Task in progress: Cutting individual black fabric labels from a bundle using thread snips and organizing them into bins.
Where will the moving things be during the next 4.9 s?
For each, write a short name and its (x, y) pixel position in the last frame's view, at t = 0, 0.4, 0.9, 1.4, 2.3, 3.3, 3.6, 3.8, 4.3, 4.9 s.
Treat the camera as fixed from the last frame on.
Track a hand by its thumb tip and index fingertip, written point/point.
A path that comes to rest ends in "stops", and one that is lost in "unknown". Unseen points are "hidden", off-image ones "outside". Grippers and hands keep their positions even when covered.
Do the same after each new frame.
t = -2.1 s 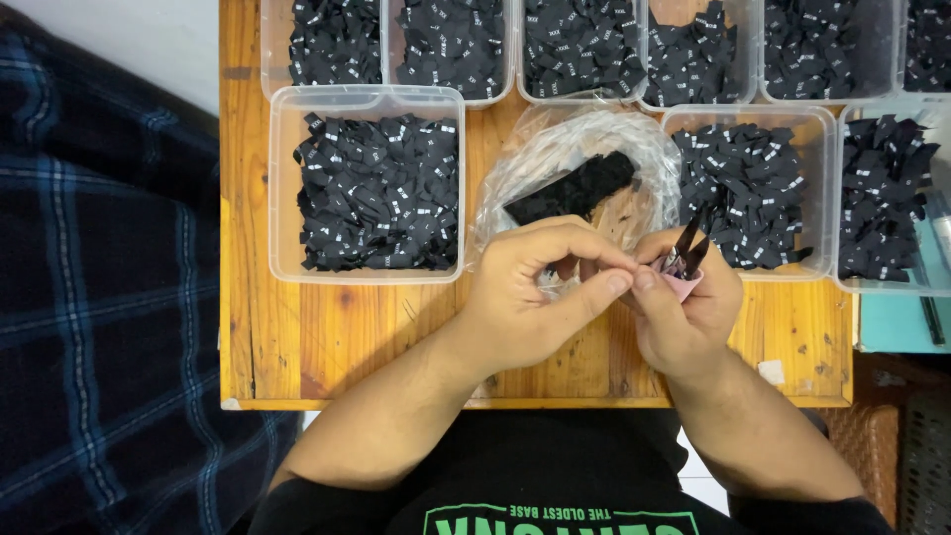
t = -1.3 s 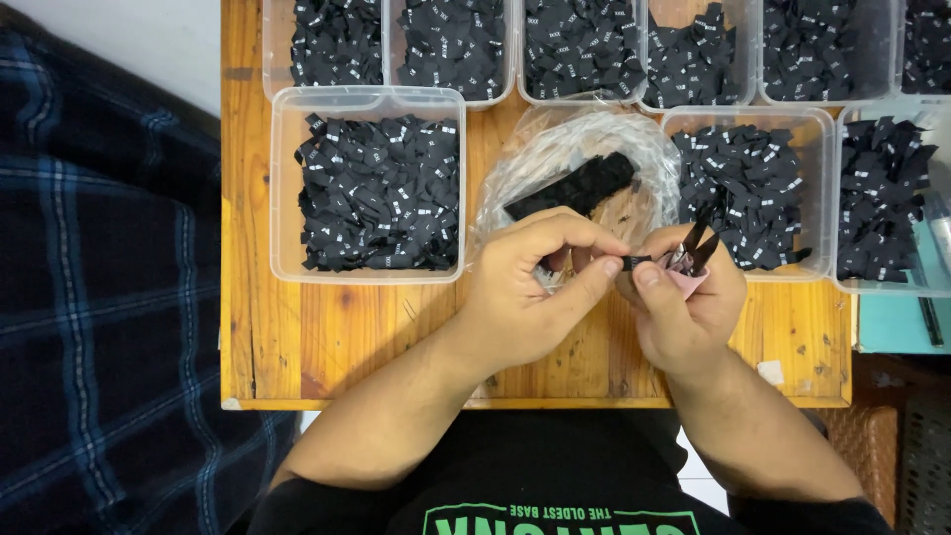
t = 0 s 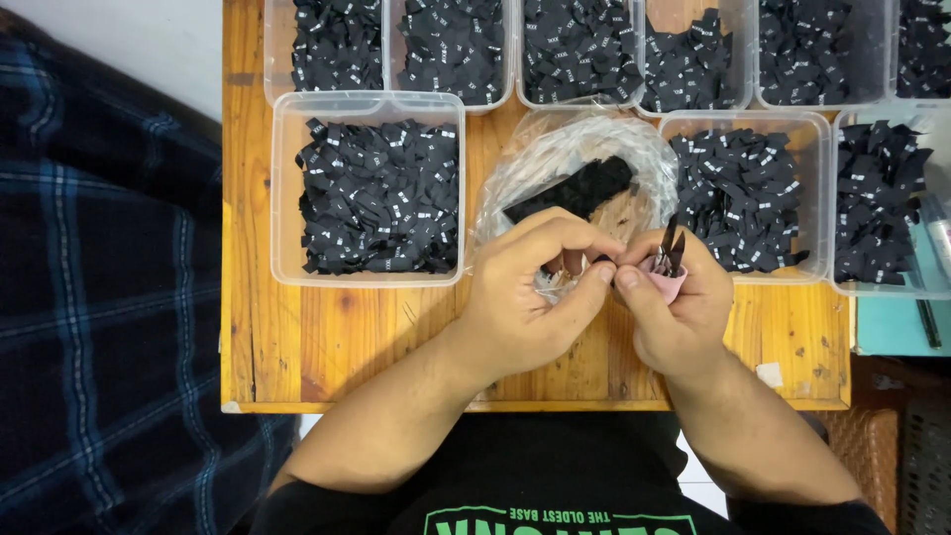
left hand: (606, 264)/(619, 251) (608, 263)/(619, 253) (609, 263)/(620, 253) (607, 266)/(618, 252) (610, 267)/(616, 264) (617, 270)/(630, 263) (621, 271)/(626, 271) (622, 270)/(630, 269) (618, 271)/(628, 274) (618, 271)/(623, 281)

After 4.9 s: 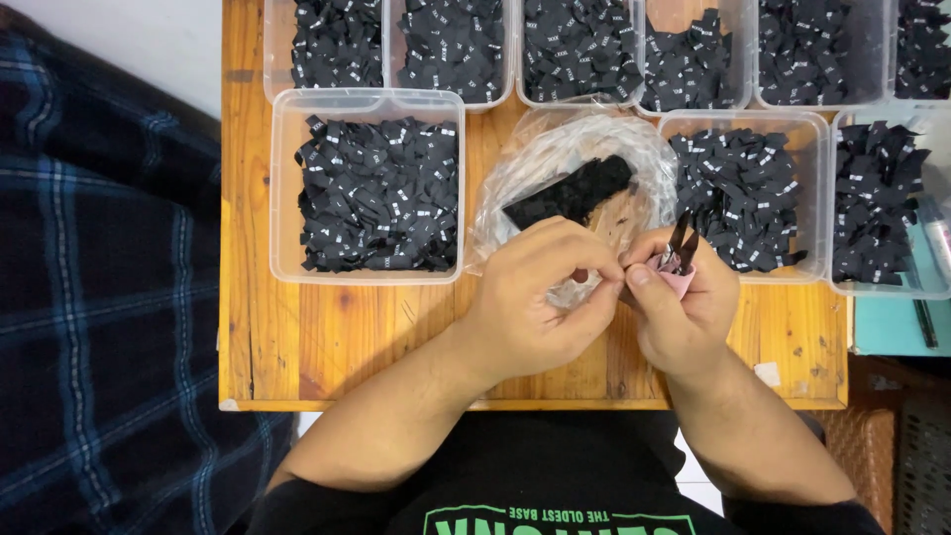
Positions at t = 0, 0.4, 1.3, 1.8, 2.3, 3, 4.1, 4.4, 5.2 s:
left hand: (618, 268)/(623, 278) (621, 271)/(630, 278) (620, 270)/(624, 271) (620, 269)/(620, 250) (618, 268)/(619, 250) (627, 277)/(628, 250) (622, 265)/(624, 246) (625, 263)/(631, 250) (609, 255)/(616, 240)

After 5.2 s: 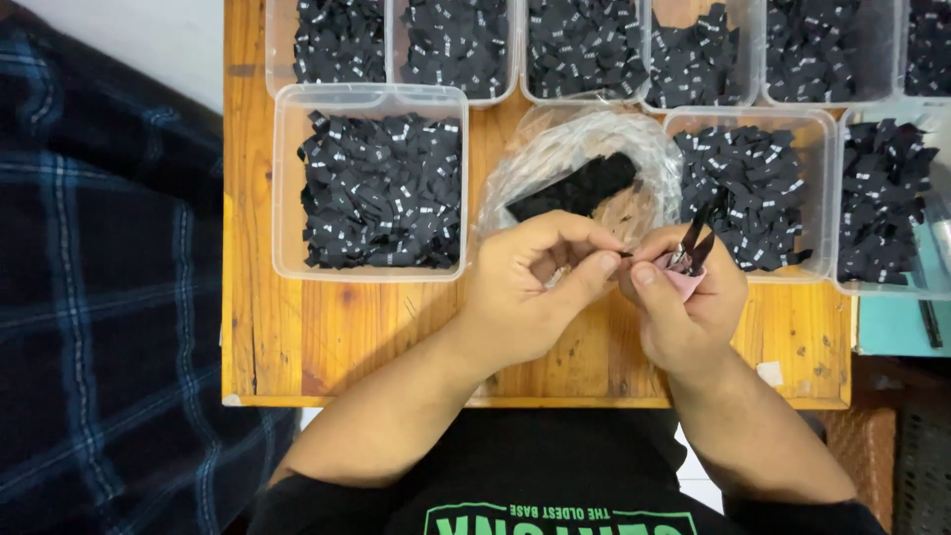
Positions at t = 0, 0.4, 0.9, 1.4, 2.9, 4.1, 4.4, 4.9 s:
pink-handled thread snips: (685, 262) (664, 255) (632, 254) (615, 263) (613, 274) stops
small stack of black fabric labels: (623, 254) (599, 226) (592, 223) (571, 224) (574, 239) (579, 243) (580, 244) (587, 245)
left hand: (614, 255)/(622, 240) (601, 228)/(607, 206) (593, 228)/(596, 206) (567, 224)/(578, 226) (568, 238)/(580, 239) (579, 242)/(585, 245) (578, 243)/(585, 244) (586, 243)/(590, 244)
right hand: (639, 260)/(643, 254) (668, 262)/(624, 253) (638, 260)/(604, 278) (619, 261)/(595, 284) (611, 281)/(599, 289) stops

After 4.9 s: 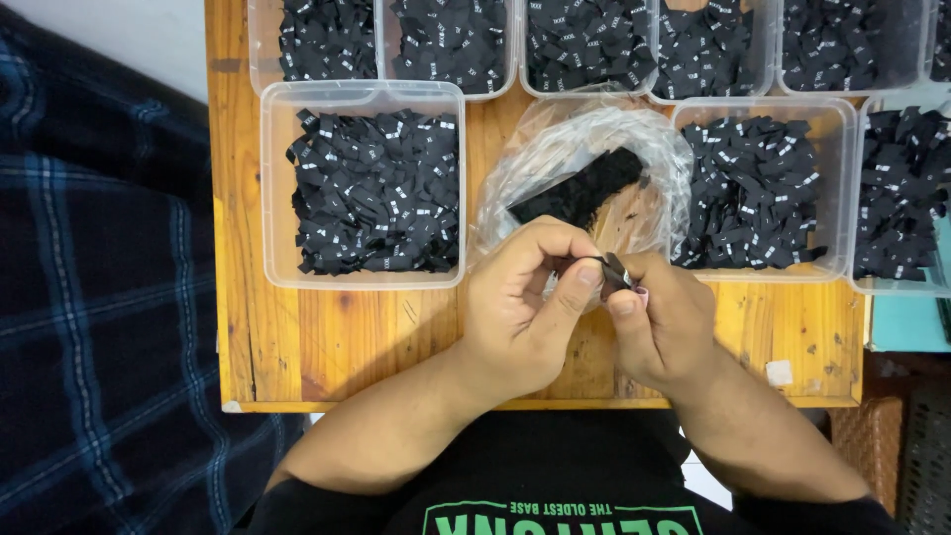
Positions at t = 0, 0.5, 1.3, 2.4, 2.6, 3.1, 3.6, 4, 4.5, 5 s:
pink-handled thread snips: (624, 279) (625, 281) (622, 281) (625, 288) (624, 288) (623, 287) (623, 284) (623, 281) (639, 265) (640, 252)
small stack of black fabric labels: (593, 260) (599, 262) (599, 264) (607, 273) (606, 274) (609, 272) (608, 272) (613, 271) (612, 260) (598, 248)
left hand: (592, 259)/(596, 258) (603, 259)/(604, 259) (600, 262)/(603, 261) (609, 266)/(612, 273) (607, 267)/(610, 274) (607, 268)/(611, 271) (612, 268)/(612, 272) (614, 270)/(613, 274) (609, 258)/(615, 255) (599, 252)/(601, 227)
right hand: (625, 291)/(609, 296) (629, 293)/(610, 298) (629, 292)/(610, 305) (627, 298)/(608, 302) (629, 298)/(608, 302) (629, 300)/(610, 299) (628, 297)/(607, 296) (633, 293)/(611, 298) (657, 270)/(624, 305) (657, 261)/(627, 254)

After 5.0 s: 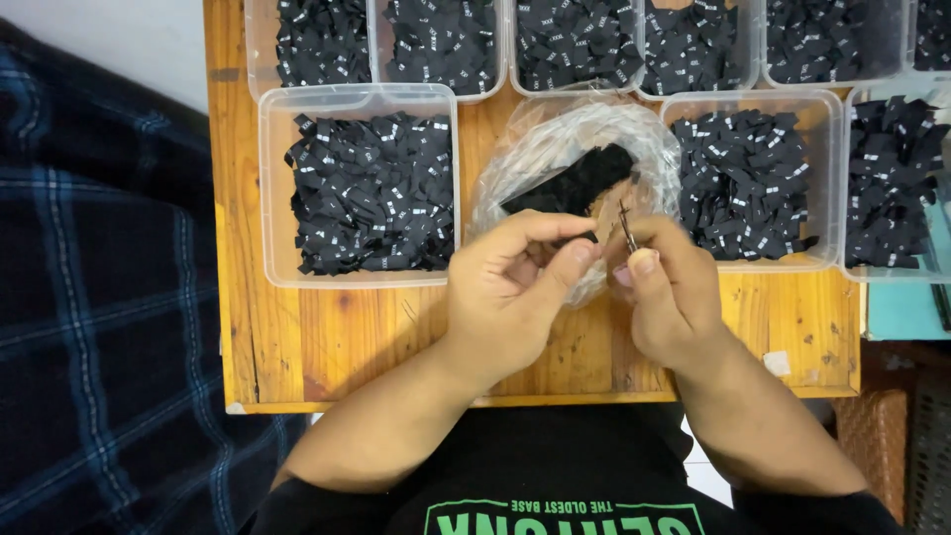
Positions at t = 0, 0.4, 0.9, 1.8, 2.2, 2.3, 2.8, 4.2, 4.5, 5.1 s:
pink-handled thread snips: (630, 242) (634, 245) (651, 254) (656, 262) (656, 263) (659, 258) (665, 255) (617, 253) stops
small stack of black fabric labels: (587, 238) (575, 248) (591, 269) (606, 272) (603, 279) (605, 271) (583, 244) (568, 232) (570, 235) (575, 240)
left hand: (588, 241)/(588, 217) (598, 250)/(596, 238) (605, 282)/(595, 192) (598, 271)/(602, 272) (594, 257)/(595, 263) (593, 257)/(599, 252) (581, 252)/(574, 248) (559, 235)/(576, 218) (566, 239)/(578, 222) (566, 239)/(574, 231)
right hand: (647, 250)/(618, 245) (644, 263)/(654, 205) (611, 266)/(606, 253) (610, 273)/(619, 286) (610, 271)/(619, 287) (613, 265)/(618, 277) (624, 265)/(615, 249) (607, 271)/(604, 243) stops

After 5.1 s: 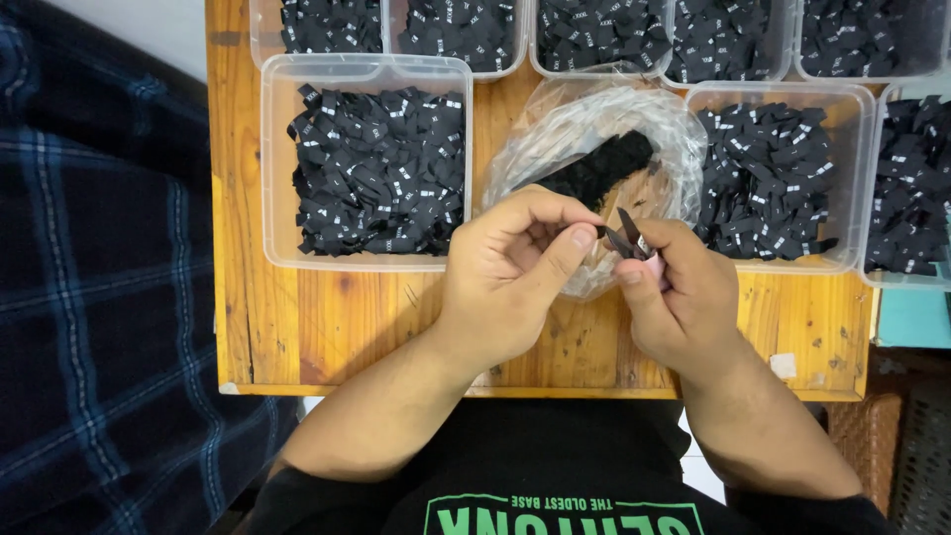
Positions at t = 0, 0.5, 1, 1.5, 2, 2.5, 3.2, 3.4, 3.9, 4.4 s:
pink-handled thread snips: (637, 248) (631, 248) (630, 250) (628, 252) (627, 255) (626, 257) (637, 253) (635, 253) (683, 248) (697, 248)
small stack of black fabric labels: (596, 230) (585, 231) (585, 233) (589, 236) (594, 241) (597, 239) (569, 217) (579, 215) (614, 249) (621, 250)
left hand: (587, 229)/(595, 221) (574, 228)/(582, 226) (575, 227)/(580, 231) (587, 236)/(590, 239) (594, 242)/(603, 245) (594, 242)/(599, 245) (580, 226)/(590, 181) (579, 224)/(595, 193) (618, 260)/(621, 221) (625, 264)/(628, 228)
right hand: (627, 267)/(622, 234) (624, 266)/(620, 239) (616, 265)/(615, 240) (617, 268)/(611, 236) (617, 272)/(605, 242) (622, 274)/(606, 252) (639, 270)/(616, 252) (637, 268)/(614, 255) (637, 259)/(632, 241) (645, 251)/(640, 254)

